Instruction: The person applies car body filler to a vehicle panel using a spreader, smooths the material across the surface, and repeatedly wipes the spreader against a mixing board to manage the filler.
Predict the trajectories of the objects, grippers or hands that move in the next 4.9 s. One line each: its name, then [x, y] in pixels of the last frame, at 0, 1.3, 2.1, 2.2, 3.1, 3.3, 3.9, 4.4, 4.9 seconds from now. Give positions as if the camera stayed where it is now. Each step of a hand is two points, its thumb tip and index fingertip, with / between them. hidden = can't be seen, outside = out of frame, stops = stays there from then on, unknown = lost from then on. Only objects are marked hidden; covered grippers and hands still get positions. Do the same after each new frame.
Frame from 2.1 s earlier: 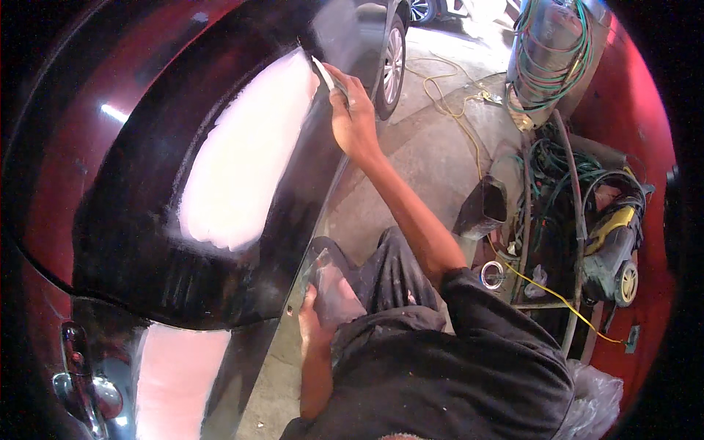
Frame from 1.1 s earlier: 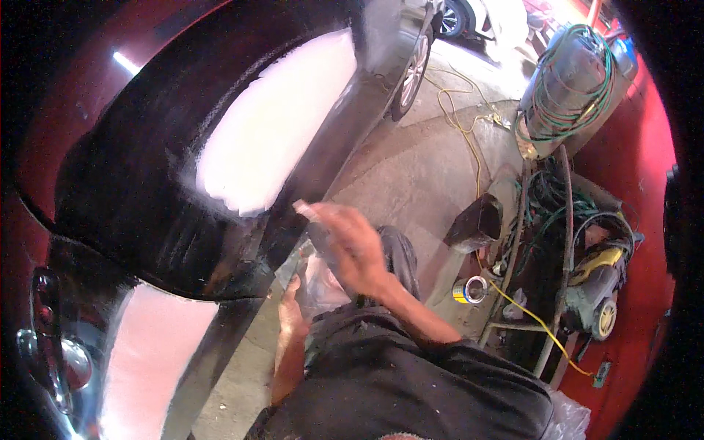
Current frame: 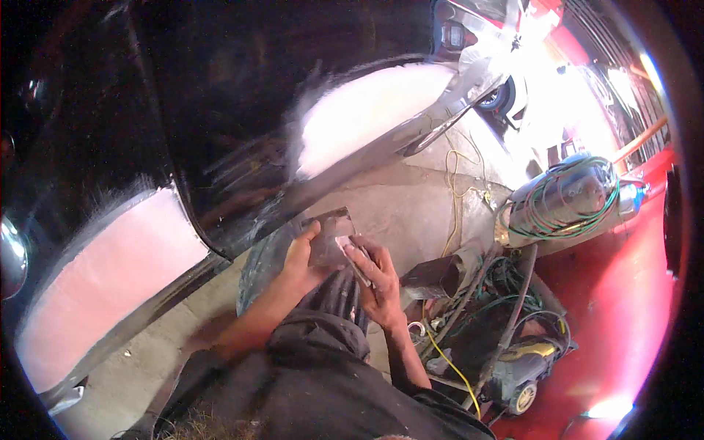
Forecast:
small metal filler spreader: [354, 256] [362, 269] [361, 279] [362, 279] [396, 269] [401, 256] [435, 228] [423, 242] [414, 238]
square metal mixing board: [329, 239] [330, 286] [348, 288] [349, 288] [375, 228] [378, 214] [371, 239] [382, 234] [391, 217]
left hand: [318, 223]/[337, 224] [320, 255]/[338, 263] [343, 262]/[360, 271] [345, 262]/[361, 271] [358, 214]/[357, 211] [370, 218]/[361, 200] [376, 225]/[376, 218] [377, 212]/[389, 217] [398, 198]/[394, 202]
right hand: [366, 272]/[353, 247] [363, 272]/[359, 265] [371, 282]/[366, 278] [372, 282]/[367, 278] [405, 274]/[402, 273] [414, 259]/[406, 254] [432, 240]/[433, 225] [425, 271]/[420, 245] [412, 265]/[407, 236]

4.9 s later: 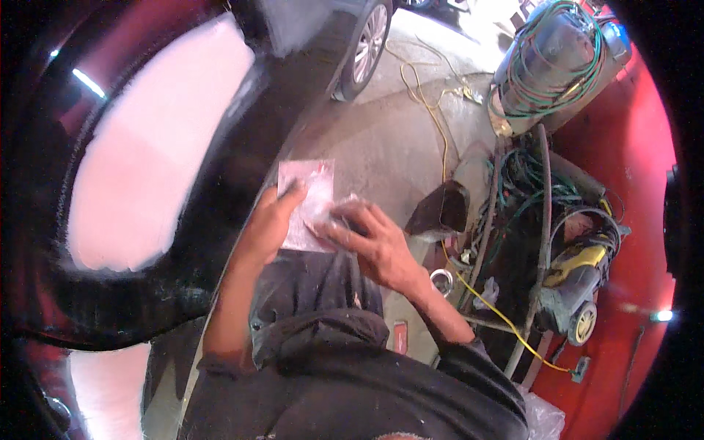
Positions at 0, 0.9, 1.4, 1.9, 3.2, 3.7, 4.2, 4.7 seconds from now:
small metal filler spreader: [341, 218] outside [287, 30] outside [336, 7] [316, 6] [283, 42] outside
square metal mixing board: [307, 205] [279, 294] [277, 293] [279, 289] [274, 289] hidden hidden hidden
left hand: [298, 182]/[306, 182] [263, 289]/[270, 286] stops
right hand: [357, 247]/[324, 224] outside [298, 42]/[294, 12] outside [337, 11]/outside [313, 19]/outside [290, 66]/[294, 29] [335, 8]/outside

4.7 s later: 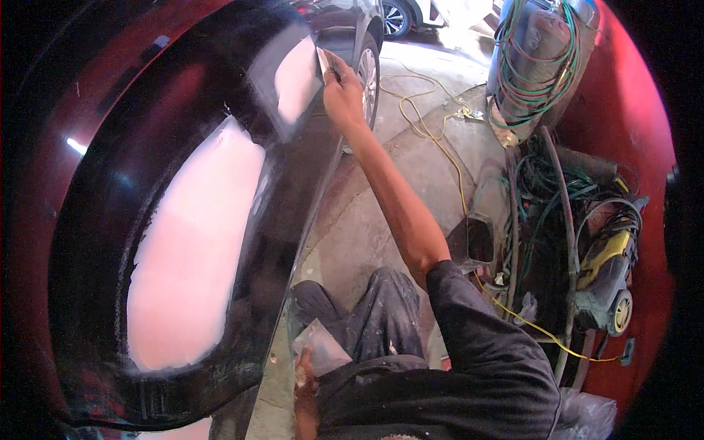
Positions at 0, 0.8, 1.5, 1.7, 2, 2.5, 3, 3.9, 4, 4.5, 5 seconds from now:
small metal filler spreader: [327, 64] [277, 136] [330, 90] [338, 93] [333, 79] [302, 92] [333, 146] [333, 273] [346, 277] [372, 247] [411, 225]
square metal mixing board: hidden hidden [318, 349] [319, 347] [319, 347] [321, 346] [324, 339] [322, 262] [323, 269] [333, 258] [332, 311]
right hand: [328, 72]/[325, 52] [289, 162]/[280, 129] [334, 86]/[327, 81] [348, 86]/[340, 83] [337, 74]/[331, 67] [306, 105]/[305, 79] [338, 158]/[336, 136] [356, 289]/[325, 279] [373, 289]/[334, 281] [397, 267]/[356, 255] [425, 226]/[413, 212]

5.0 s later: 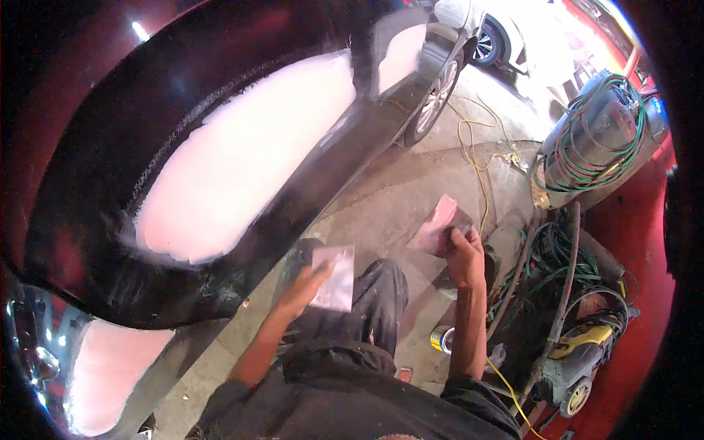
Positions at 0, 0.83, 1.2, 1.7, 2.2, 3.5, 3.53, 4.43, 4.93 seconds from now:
small metal filler spreader: [442, 227] [443, 31] [435, 24] [374, 64] [440, 36] [435, 56] [433, 53] [371, 91] [429, 66]
square metal mixing board: [331, 278] [307, 298] [309, 298] [304, 298] stops
left hand: [324, 267]/[328, 269] [292, 289]/[299, 284] [295, 290]/[303, 287] [290, 293]/[296, 291] [290, 289]/[294, 287] [281, 307]/[286, 306] [281, 306]/[286, 305] [288, 289]/[293, 288] [288, 287]/[292, 287]
right hand: [454, 232]/[448, 216] [443, 34]/[441, 20] [437, 31]/[436, 18] [386, 86]/[382, 52] [442, 44]/[443, 32] [437, 66]/[442, 48] [436, 62]/[440, 45] [377, 115]/[385, 83] [430, 74]/[434, 60]

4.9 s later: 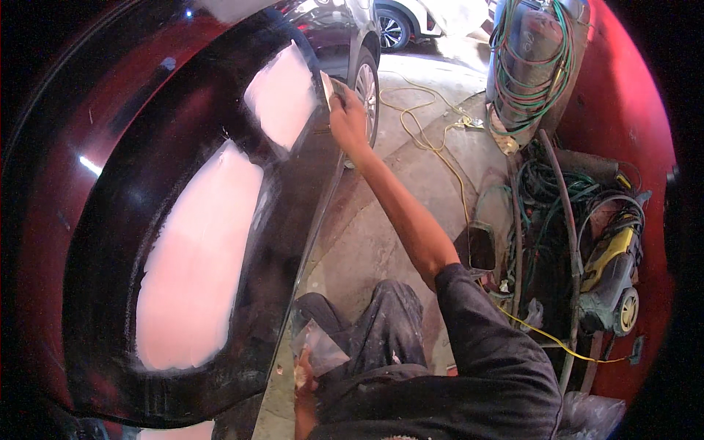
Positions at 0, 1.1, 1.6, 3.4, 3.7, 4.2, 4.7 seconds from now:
small metal filler spreader: [330, 90] [337, 118] [323, 119] [340, 312] [364, 312] [388, 286] [384, 289]
square metal mixing board: [320, 348] [323, 346] [323, 348] [332, 306] [338, 316] [320, 316] [358, 316]
left hand: [304, 345]/[309, 341] [305, 344]/[311, 340] [308, 365]/[314, 361] [309, 302]/[330, 293] [316, 308]/[337, 300] [298, 310]/[309, 293] [367, 330]/[358, 299]
right hand: [334, 97]/[332, 82] [339, 126]/[336, 110] [328, 123]/[325, 111] [360, 320]/[339, 305] [388, 326]/[354, 317] [401, 293]/[390, 278] [392, 289]/[382, 283]

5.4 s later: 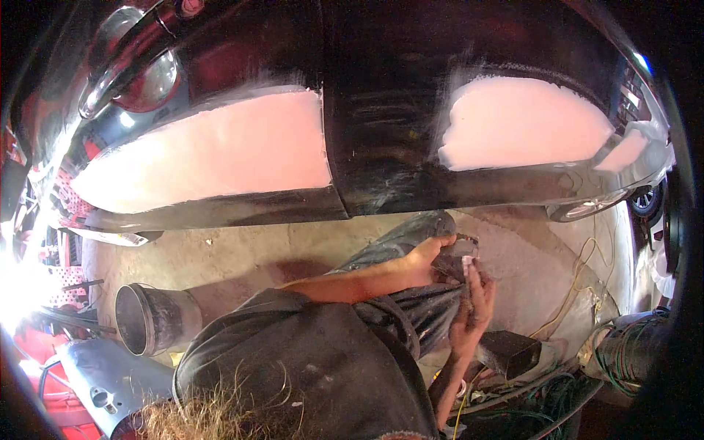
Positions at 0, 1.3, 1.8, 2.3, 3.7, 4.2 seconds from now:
small metal filler spreader: [470, 273] [443, 307] [441, 306] [432, 303] [491, 286] [574, 202]
square metal mixing board: [454, 257] [449, 280] [444, 279] [432, 278] [484, 247] [405, 260]
left hand: [453, 236]/[467, 248] [452, 259]/[460, 271] [445, 258]/[456, 270] [435, 251]/[447, 265] [505, 232]/[491, 237] [409, 243]/[402, 247]
right hand: [474, 289]/[479, 267] [445, 312]/[445, 301] [447, 311]/[440, 300] [441, 304]/[436, 298] [480, 307]/[490, 281] [569, 215]/[583, 197]

